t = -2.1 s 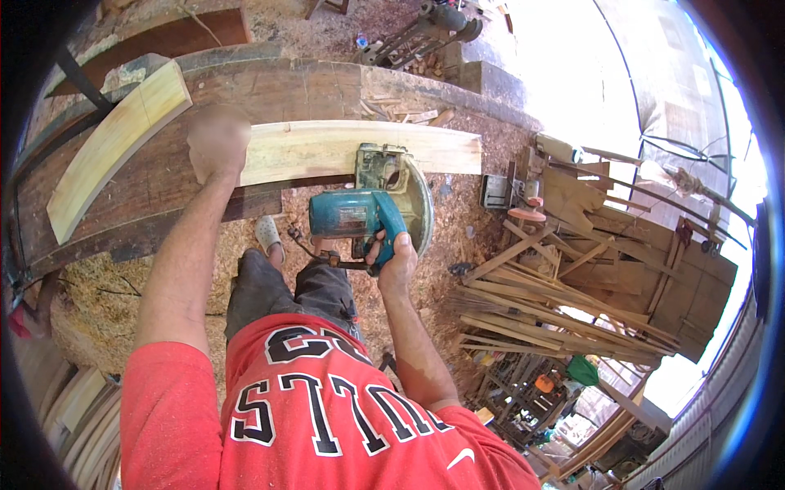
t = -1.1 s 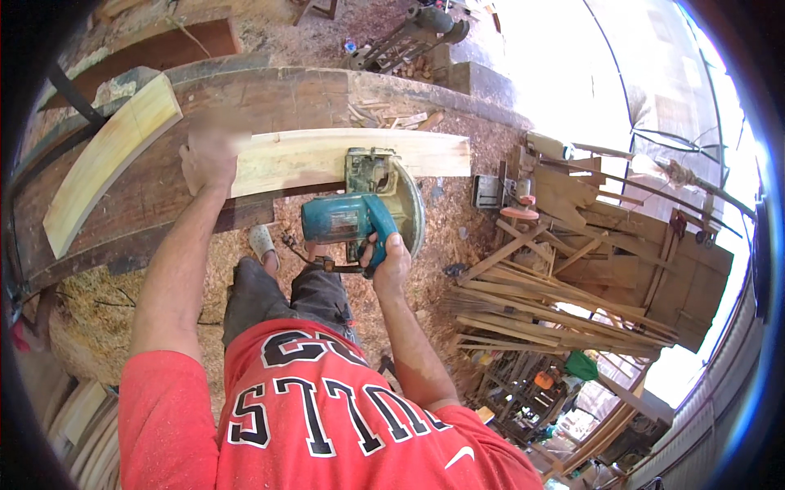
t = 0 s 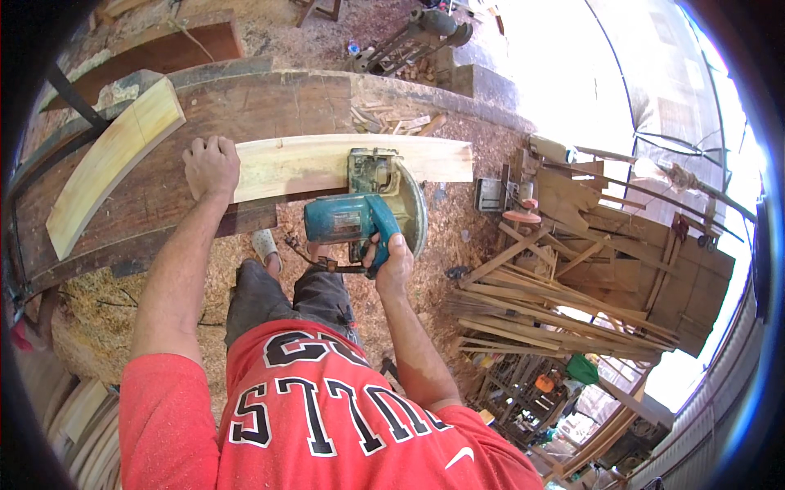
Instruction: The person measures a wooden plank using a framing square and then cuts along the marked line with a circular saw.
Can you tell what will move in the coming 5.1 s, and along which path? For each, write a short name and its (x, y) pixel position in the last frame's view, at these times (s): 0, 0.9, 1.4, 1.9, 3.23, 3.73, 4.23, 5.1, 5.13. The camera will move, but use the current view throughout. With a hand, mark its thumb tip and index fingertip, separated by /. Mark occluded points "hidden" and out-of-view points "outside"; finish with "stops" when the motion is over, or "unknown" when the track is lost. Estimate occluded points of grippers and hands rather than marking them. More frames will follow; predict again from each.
teal circular saw: (367, 216) (366, 211) (366, 209) (366, 206) (367, 201) (366, 198) (366, 193) (366, 187) (366, 187)
right hand: (399, 234)/(376, 238) (399, 229)/(377, 233) (401, 226)/(375, 230) (400, 224)/(376, 229) (401, 217)/(377, 224) (403, 215)/(376, 219) (402, 211)/(375, 216) (402, 203)/(376, 210) (402, 203)/(376, 210)

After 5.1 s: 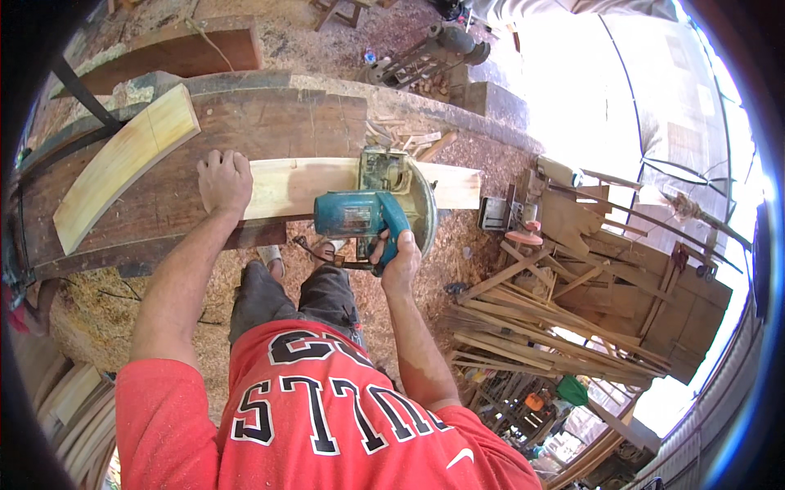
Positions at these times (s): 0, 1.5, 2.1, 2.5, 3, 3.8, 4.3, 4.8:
teal circular saw: (375, 212) (376, 202) (376, 199) (376, 197) (377, 193) (380, 169) (378, 164) (379, 161)
long pale wooden plank: (346, 179) (334, 175) (314, 181) (308, 185) (305, 185) (298, 187) (290, 184) (288, 182)
right hand: (409, 231)/(384, 234) (412, 219)/(386, 223) (412, 215)/(387, 219) (411, 213)/(388, 218) (411, 209)/(388, 215) (417, 178)/(390, 181) (414, 169)/(393, 172) (415, 162)/(386, 168)

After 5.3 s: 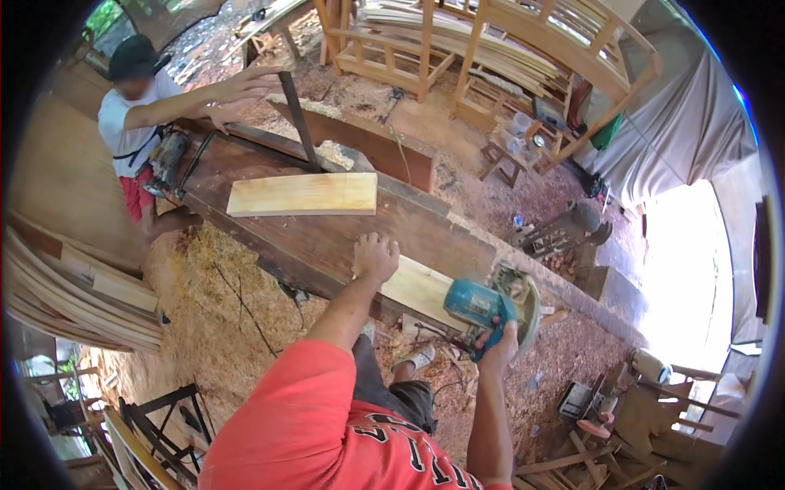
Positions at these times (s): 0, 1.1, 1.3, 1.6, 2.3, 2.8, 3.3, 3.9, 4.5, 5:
teal circular saw: (494, 309) (498, 426) (494, 421) (489, 422) (477, 444) (479, 452) (481, 448) (487, 432) (480, 421) (475, 419)
long pale wooden plank: (417, 287) (385, 275) (330, 261) (317, 256) (317, 256) (317, 256) (317, 256) (308, 257) (296, 243) (299, 233)
yellowish wooden plank: (303, 194) (303, 194) (303, 194) (307, 196) (318, 199) (422, 222) (449, 259) stops
left hand: (394, 243)/(385, 242) (358, 292)/(377, 251) (303, 276)/(316, 238) (280, 211)/(285, 185) (295, 217)/(300, 184) (402, 240)/(413, 204) (428, 272)/(452, 231) (358, 292)/(358, 241) (325, 257)/(318, 212) (406, 257)/(419, 217)
right hand: (515, 321)/(497, 318) (532, 442)/(511, 439) (530, 437)/(509, 434) (525, 438)/(505, 436) (512, 465)/(498, 456) (504, 473)/(500, 462) (507, 465)/(497, 456) (519, 446)/(500, 442) (519, 434)/(499, 429) (510, 432)/(489, 427)

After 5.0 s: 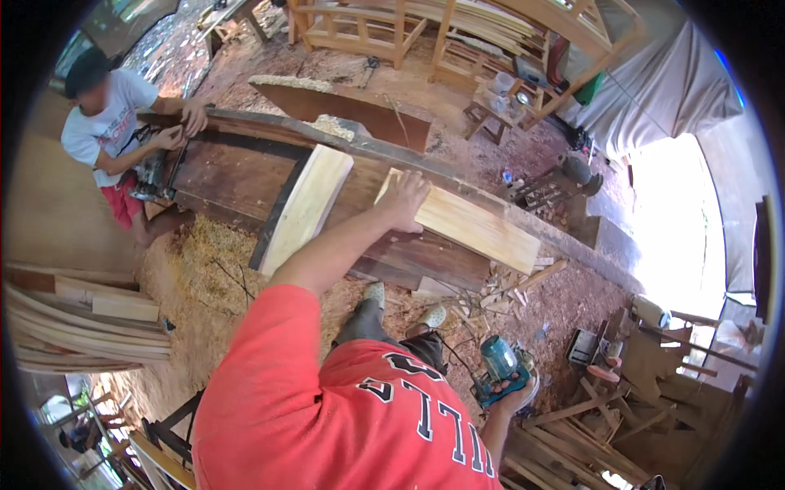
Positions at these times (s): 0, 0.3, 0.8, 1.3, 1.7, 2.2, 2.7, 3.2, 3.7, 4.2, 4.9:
teal circular saw: (504, 369) (508, 373) (512, 358) (506, 318) (503, 311) (501, 311) (503, 306) stops
yellowish wooden plank: (460, 220) (459, 222) (478, 238) (480, 243) (477, 241) stops
left hand: (418, 221)/(427, 180) (422, 231)/(443, 188) (438, 251)/(457, 207) (458, 237)/(461, 208) (462, 231)/(464, 207) (475, 246)/(481, 214) (493, 260)/(493, 218) (498, 264)/(491, 222) stops
right hand: (538, 377)/(518, 375) (535, 379)/(516, 375) (531, 373)/(513, 364) (525, 334)/(504, 327) (525, 328)/(501, 323) (520, 329)/(499, 327) (523, 323)/(502, 322) stops

